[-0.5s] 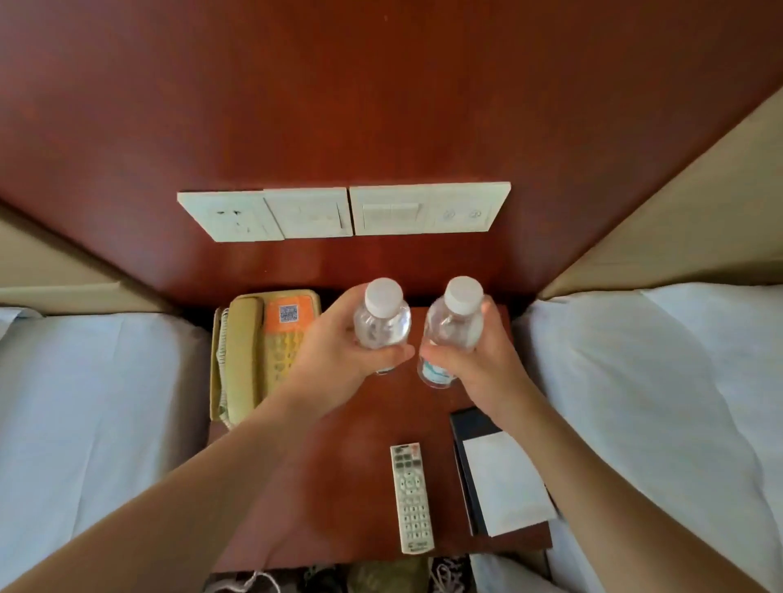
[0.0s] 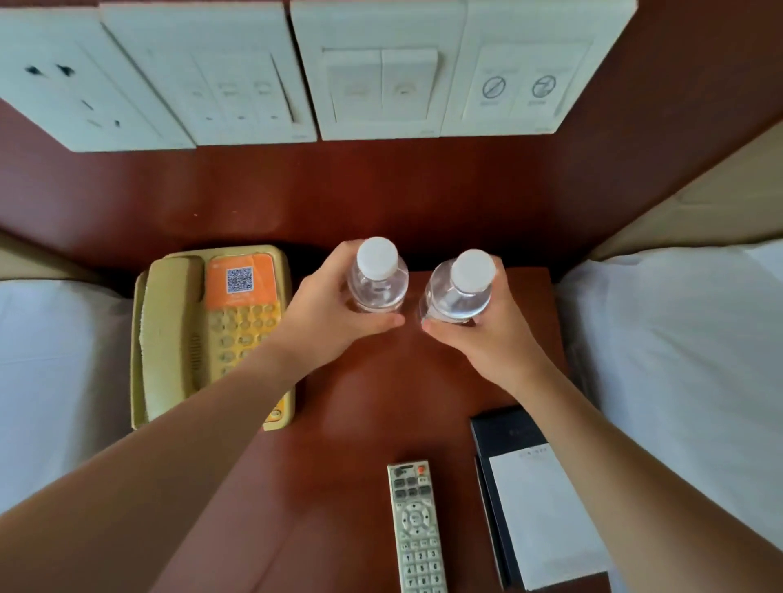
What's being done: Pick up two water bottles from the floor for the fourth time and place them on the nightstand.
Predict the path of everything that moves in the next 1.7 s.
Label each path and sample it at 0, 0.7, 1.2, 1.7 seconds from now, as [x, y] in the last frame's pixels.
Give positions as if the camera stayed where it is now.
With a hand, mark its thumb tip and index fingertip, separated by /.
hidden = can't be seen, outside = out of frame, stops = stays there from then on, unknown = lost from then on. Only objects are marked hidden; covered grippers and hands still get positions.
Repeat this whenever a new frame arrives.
clear water bottle with white cap: [378, 279] [386, 259] [387, 259] [390, 248]
clear water bottle with white cap: [458, 292] [447, 262] [447, 260] [470, 252]
left hand: [398, 321]/[382, 257] [398, 313]/[389, 268] [399, 316]/[391, 266] [429, 246]/[358, 147]
right hand: [423, 324]/[451, 260] [423, 316]/[416, 268] [426, 318]/[413, 273] [504, 191]/[508, 102]

